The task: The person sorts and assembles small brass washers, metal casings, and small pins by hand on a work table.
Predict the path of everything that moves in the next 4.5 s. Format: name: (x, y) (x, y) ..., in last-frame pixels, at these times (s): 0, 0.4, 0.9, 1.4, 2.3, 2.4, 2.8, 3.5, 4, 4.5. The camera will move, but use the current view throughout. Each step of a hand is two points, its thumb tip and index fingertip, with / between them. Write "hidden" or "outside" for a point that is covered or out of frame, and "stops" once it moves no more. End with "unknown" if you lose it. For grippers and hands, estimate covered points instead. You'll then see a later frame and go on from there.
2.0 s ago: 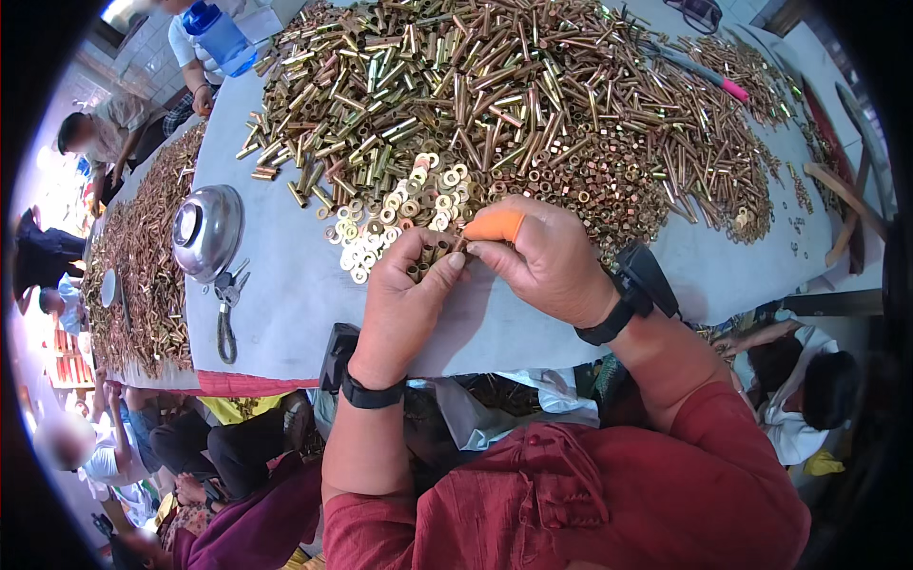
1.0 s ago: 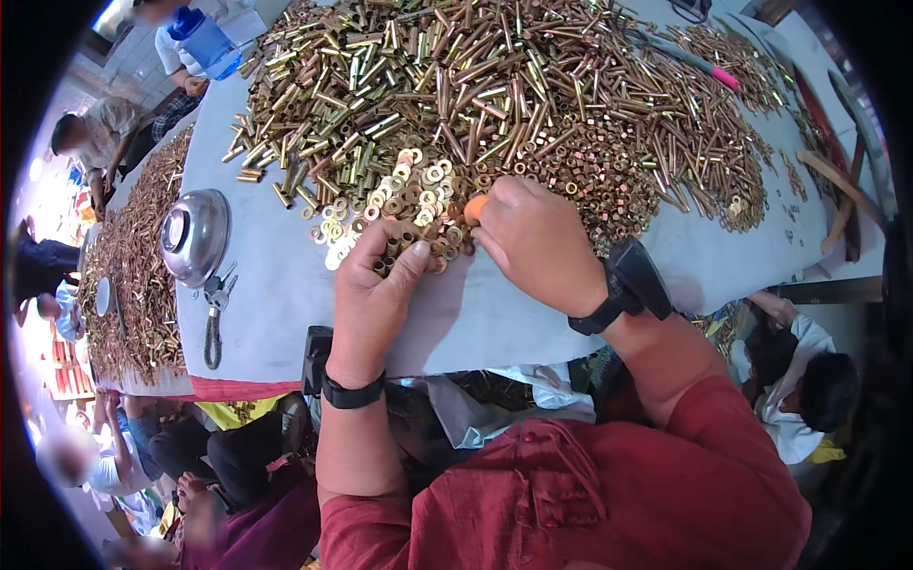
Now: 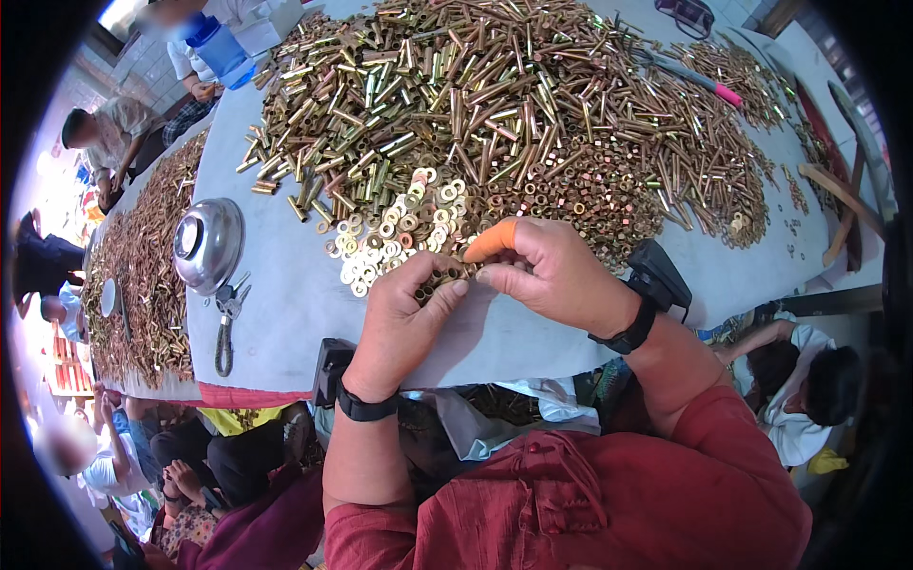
bunch of brass sleeves: (431, 286) (438, 289) (430, 282) (425, 276) (440, 286) (436, 282) (427, 272) (391, 254) (402, 264) (406, 276)
brass bolt: hidden hidden hidden hidden hidden hidden (528, 168) (470, 260) (434, 248) (403, 238)
left hand: (463, 287)/(455, 277) (467, 294)/(459, 283) (464, 283)/(457, 273) (456, 276)/(449, 267) (479, 307)/(486, 287) (469, 295)/(474, 270) (455, 274)/(450, 259) (403, 245)/(410, 243) (422, 243)/(427, 240) (396, 244)/(407, 244)
right hand: (487, 274)/(475, 259) (486, 276)/(487, 256) (481, 260)/(489, 255) (486, 244)/(473, 254) (574, 178)/(561, 158) (574, 178)/(562, 158) (538, 182)/(532, 169) (484, 262)/(467, 238) (443, 292)/(432, 216) (487, 294)/(483, 266)

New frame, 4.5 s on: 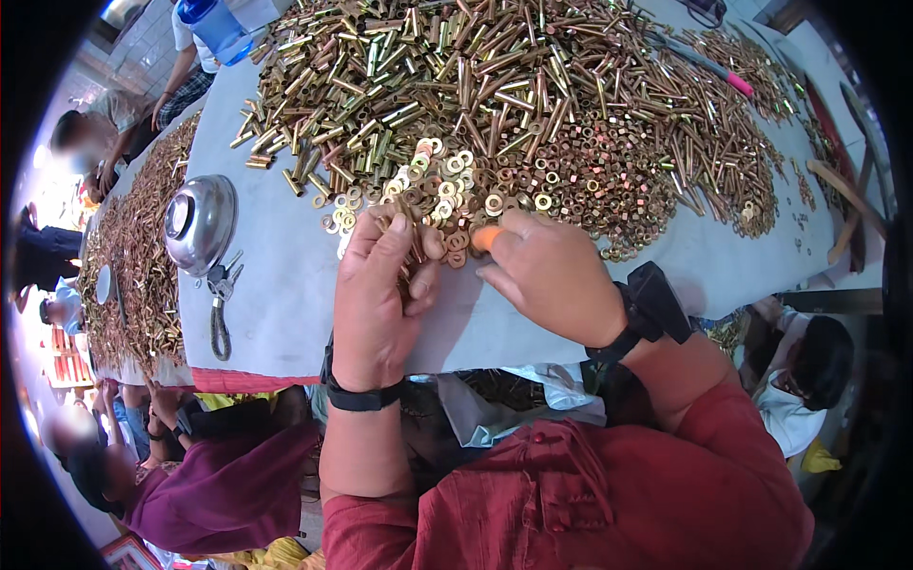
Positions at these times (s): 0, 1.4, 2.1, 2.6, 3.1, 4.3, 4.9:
bunch of brass sleeves: (404, 254) (418, 254) (442, 257) (440, 261) (427, 253) (420, 255) (399, 256)
brass bolt: (401, 212) (453, 236) (477, 246) (478, 242) (459, 231) hidden hidden
brass bolt: hidden hidden hidden hidden hidden (519, 148) (449, 238)
left hand: (394, 219)/(405, 218) (457, 247)/(457, 244) (473, 262)/(468, 254) (472, 262)/(467, 253) (457, 248)/(456, 243) (450, 256)/(448, 234) (441, 253)/(430, 239)
right hand: (490, 274)/(486, 244) (554, 195)/(542, 170) (500, 251)/(487, 230) (490, 224)/(496, 239) (502, 208)/(481, 226) (535, 154)/(528, 144) (475, 264)/(483, 247)

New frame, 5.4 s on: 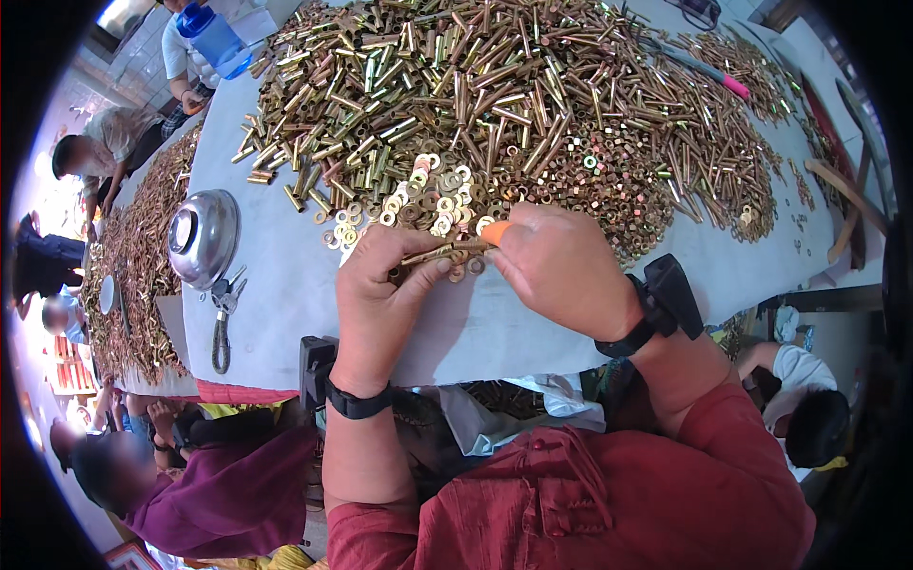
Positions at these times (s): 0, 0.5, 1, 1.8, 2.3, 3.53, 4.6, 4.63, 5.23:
bunch of brass sleeves: (404, 268) (413, 295) (422, 268) (430, 272) (433, 276) hidden hidden hidden hidden
brass bolt: (464, 247) (458, 275) (434, 271) (460, 248) (468, 257) (488, 250) stops
left hand: (438, 265)/(434, 249) (442, 290)/(445, 269) (414, 240)/(435, 246) (460, 264)/(462, 255) (464, 270)/(464, 262) (476, 265)/(470, 263) (492, 270)/(487, 265) (492, 270)/(487, 266) (486, 266)/(480, 263)
right hand: (501, 259)/(496, 244) (498, 282)/(501, 271) (480, 275)/(466, 247) (481, 234)/(479, 219) (498, 241)/(485, 216) (510, 245)/(505, 226) (505, 261)/(508, 241) (506, 261)/(509, 240) (498, 255)/(507, 237)

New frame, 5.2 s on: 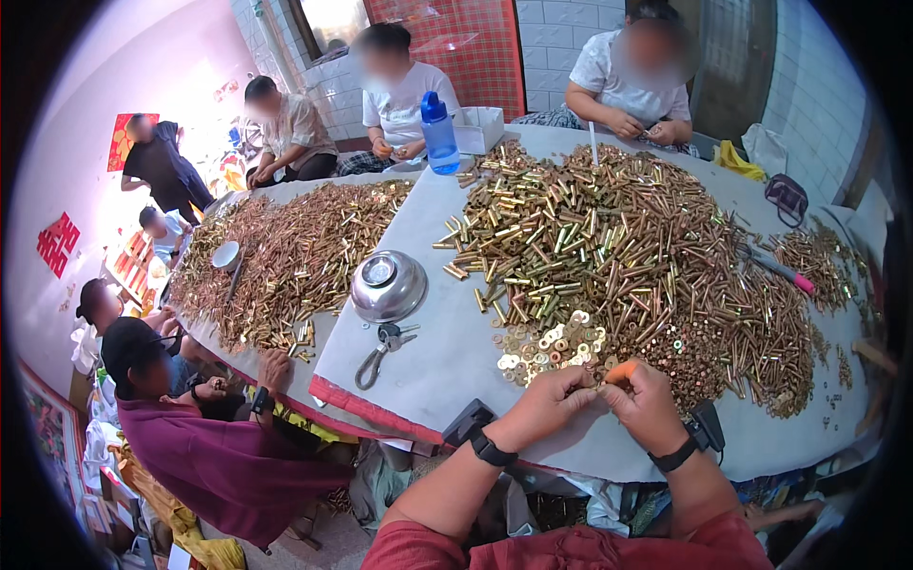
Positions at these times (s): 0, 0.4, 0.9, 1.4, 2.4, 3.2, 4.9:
brass bolt: (599, 385) (595, 372) (597, 381) (599, 390) (600, 392) (573, 403) hidden
left hand: (591, 394)/(587, 392) (587, 378)/(581, 379) (579, 375)/(579, 376) (592, 397)/(588, 393) (590, 400)/(583, 396) (581, 370)/(590, 355) (557, 364)/(566, 345)
right hand: (604, 386)/(612, 378) (611, 371)/(609, 370) (605, 382)/(605, 369) (600, 389)/(609, 381) (604, 398)/(608, 383) (570, 464)/(564, 454) (656, 326)/(659, 299)

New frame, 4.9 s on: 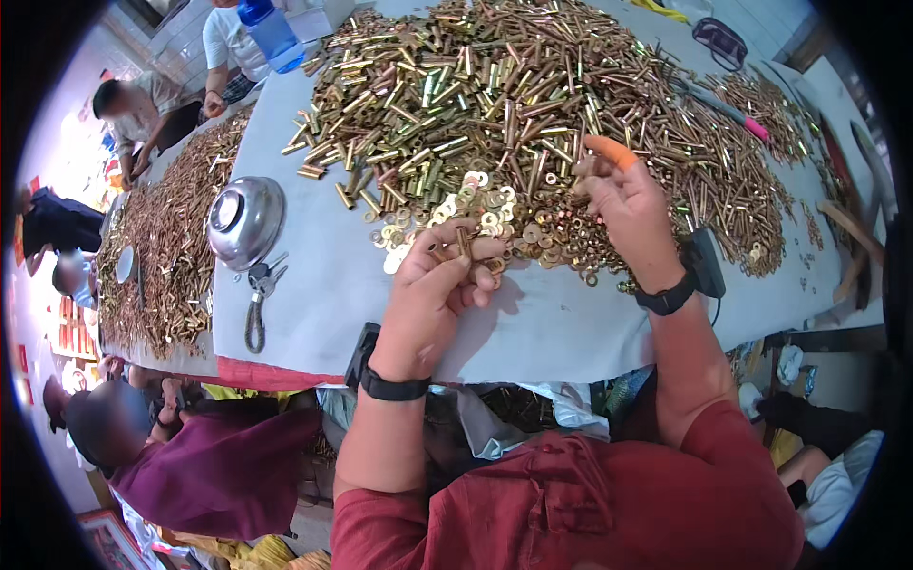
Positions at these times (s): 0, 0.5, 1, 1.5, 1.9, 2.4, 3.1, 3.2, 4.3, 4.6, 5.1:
bunch of brass sleeves: (448, 252) (452, 256) (464, 258) (484, 273) (449, 264) (437, 262) (477, 271) (477, 272) (450, 262) (476, 269) (500, 275)
brass bolt: hidden hidden (557, 212) (549, 243) (503, 260) (462, 259) (507, 262) (508, 263) (486, 253) (505, 260) (532, 264)
left hand: (464, 254)/(471, 225) (476, 252)/(475, 250) (498, 266)/(491, 249) (517, 283)/(505, 272) (495, 265)/(487, 247) (446, 238)/(461, 241) (502, 275)/(503, 268) (502, 276)/(504, 268) (481, 259)/(481, 254) (501, 272)/(499, 267) (524, 281)/(519, 273)
right hand: (590, 178)/(588, 143) (573, 221)/(557, 198) (563, 220)/(553, 186) (557, 244)/(547, 203) (527, 265)/(523, 246) (508, 280)/(507, 263) (529, 259)/(522, 242) (529, 260)/(523, 243) (586, 256)/(578, 236) (576, 254)/(568, 235) (549, 254)/(535, 240)

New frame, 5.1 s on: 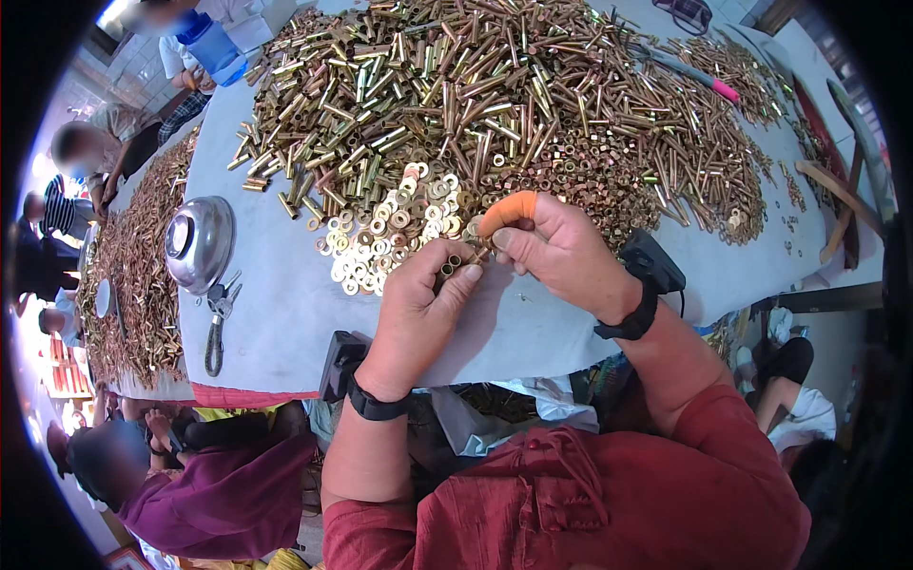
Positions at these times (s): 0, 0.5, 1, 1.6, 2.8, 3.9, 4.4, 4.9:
bunch of brass sleeves: (449, 268) (455, 272) hidden hidden (420, 272) (416, 252) (397, 250) hidden
brass bolt: (482, 254) (485, 260) (499, 266) (502, 258) hidden hidden hidden hidden
brass bolt: hidden hidden hidden hidden hidden (482, 223) (474, 244) hidden
left hand: (476, 273)/(471, 264) (479, 279)/(476, 270) (495, 281)/(488, 265) (492, 275)/(487, 259) (459, 280)/(462, 273) (428, 250)/(438, 245) (409, 242)/(416, 231) (434, 233)/(436, 222)
right hand: (499, 241)/(482, 227) (500, 251)/(482, 242) (521, 266)/(515, 252) (507, 249)/(517, 245) (496, 257)/(488, 249) (492, 236)/(480, 208) (490, 244)/(480, 210) (487, 264)/(473, 215)

